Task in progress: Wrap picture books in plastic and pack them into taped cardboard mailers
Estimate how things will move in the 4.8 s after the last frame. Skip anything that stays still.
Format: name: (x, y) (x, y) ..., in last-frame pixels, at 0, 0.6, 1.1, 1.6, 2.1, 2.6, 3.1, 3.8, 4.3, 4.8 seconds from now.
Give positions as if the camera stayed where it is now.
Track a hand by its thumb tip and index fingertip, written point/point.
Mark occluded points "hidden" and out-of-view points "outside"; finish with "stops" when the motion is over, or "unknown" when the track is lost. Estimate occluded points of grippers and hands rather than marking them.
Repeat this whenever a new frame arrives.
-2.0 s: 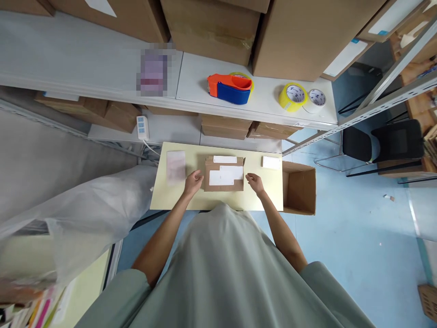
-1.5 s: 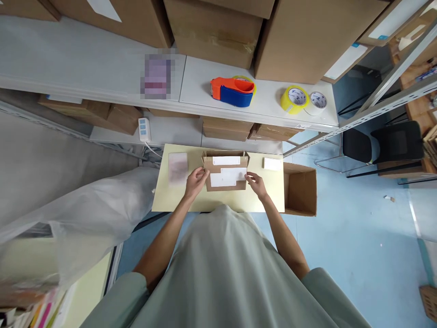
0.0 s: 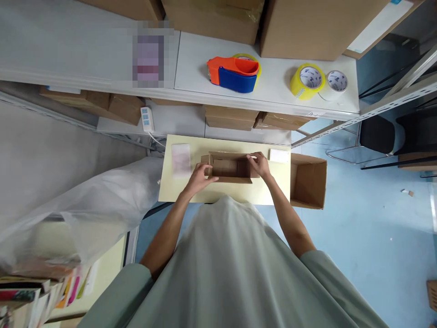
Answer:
small cardboard mailer box with white labels: (229, 167) (230, 166) (231, 170) (226, 169) (223, 169) (223, 170) (241, 173) stops
pinkish book in white plastic wrap: (181, 159) (181, 159) (181, 159) (180, 161) (180, 160) (181, 161) (212, 162) (236, 166) (234, 169) (232, 174)
left hand: (217, 178)/(211, 169) (214, 181)/(214, 180) (214, 182)/(212, 174) (183, 166)/(175, 162) (184, 164)/(173, 162) (180, 166)/(181, 163) (211, 169)/(209, 164) (236, 169)/(225, 146) (226, 165)/(232, 161) (220, 173)/(230, 168)
right hand: (247, 155)/(247, 156) (245, 153)/(243, 155) (249, 159)/(251, 156) (234, 167)/(234, 167) (231, 173)/(231, 173) (221, 167)/(221, 168) (235, 164)/(234, 161) (241, 173)/(239, 166) (246, 167)/(241, 160) (243, 171)/(238, 168)

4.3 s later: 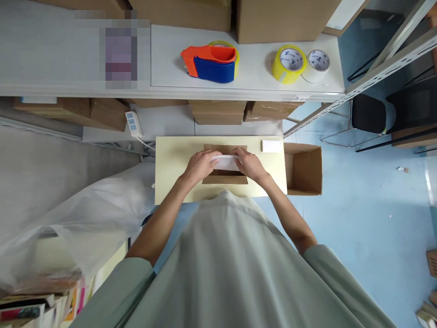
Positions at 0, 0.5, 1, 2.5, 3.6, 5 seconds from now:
orange and blue tape dispenser: (210, 63) (210, 63) (210, 63) (210, 63) (210, 63) (208, 112)
left hand: (217, 160)/(223, 155) (213, 170)/(223, 163) (206, 164)/(210, 158) (210, 168)/(210, 160) (202, 172)/(203, 170) (145, 147)/(154, 140)
right hand: (238, 160)/(232, 153) (236, 165)/(231, 162) (242, 166)/(237, 163) (240, 167)/(242, 161) (239, 168)/(239, 168) (203, 125)/(215, 106)

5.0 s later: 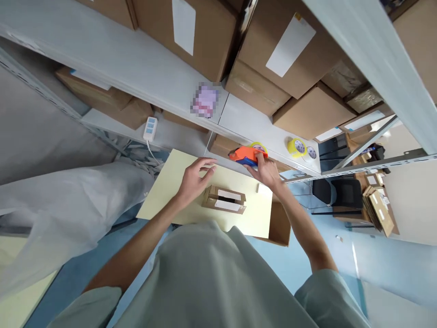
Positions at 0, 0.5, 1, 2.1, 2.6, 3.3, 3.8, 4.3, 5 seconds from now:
orange and blue tape dispenser: (249, 156) (239, 185) (230, 189) (238, 206) (224, 197) stops
left hand: (216, 167)/(218, 163) (212, 186)/(215, 179) (202, 192)/(205, 185) (199, 193)/(197, 196) (205, 190)/(203, 197) (204, 197)/(203, 196) (211, 196)/(209, 195) (206, 199)/(209, 195) (215, 202)/(221, 190)
right hand: (244, 163)/(254, 154) (232, 197)/(243, 185) (222, 203)/(230, 188) (229, 208)/(242, 211) (217, 195)/(232, 198) (220, 198)/(234, 201) (216, 197)/(231, 200) stops

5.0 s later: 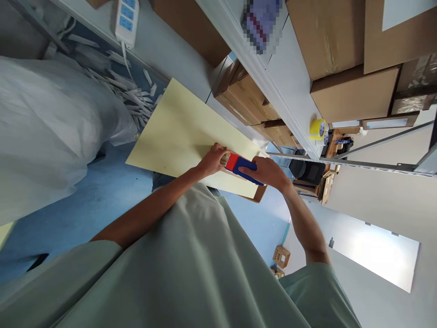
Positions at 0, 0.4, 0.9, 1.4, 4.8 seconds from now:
orange and blue tape dispenser: (244, 168) (245, 166) (254, 169) (247, 170) (254, 171)
left hand: (222, 164)/(231, 154) (223, 163)/(228, 156) (219, 164)/(225, 157) (217, 163)/(223, 153) (217, 155)/(215, 158)
right hand: (239, 167)/(252, 171) (240, 166)/(254, 169) (249, 169)/(260, 175) (242, 170)/(248, 172) (259, 170)/(249, 173)

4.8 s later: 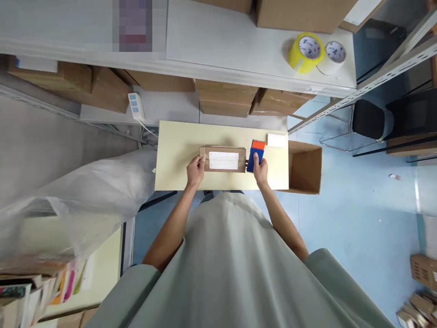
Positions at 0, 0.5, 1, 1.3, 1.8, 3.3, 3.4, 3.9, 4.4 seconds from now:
small cardboard mailer box with white labels: (223, 159) (200, 157) stops
orange and blue tape dispenser: (255, 156) (248, 167) (241, 178) (237, 185) (252, 190) (245, 183) (245, 182) (247, 180) (247, 176)
left hand: (203, 157)/(205, 161) (182, 171)/(181, 166) (186, 173)/(179, 159) (216, 188)/(220, 180) (238, 190)/(237, 184) (226, 181)/(222, 181) (227, 180)/(223, 181) (224, 179)/(220, 179) (214, 173)/(211, 173)

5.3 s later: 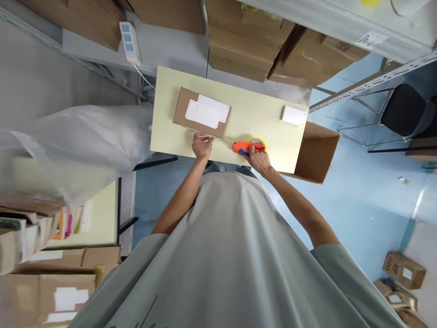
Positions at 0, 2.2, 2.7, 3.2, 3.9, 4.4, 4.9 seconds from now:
small cardboard mailer box with white labels: (202, 113) hidden (217, 123) (216, 124) (217, 129) stops
orange and blue tape dispenser: (249, 147) (250, 138) (228, 149) (262, 144) (241, 148) (263, 148) (251, 137)
right hand: (244, 153)/(252, 148) (253, 144)/(247, 137) (232, 154)/(226, 152) (264, 150)/(261, 147) (245, 154)/(240, 151) (267, 154)/(263, 150) (253, 142)/(248, 142)

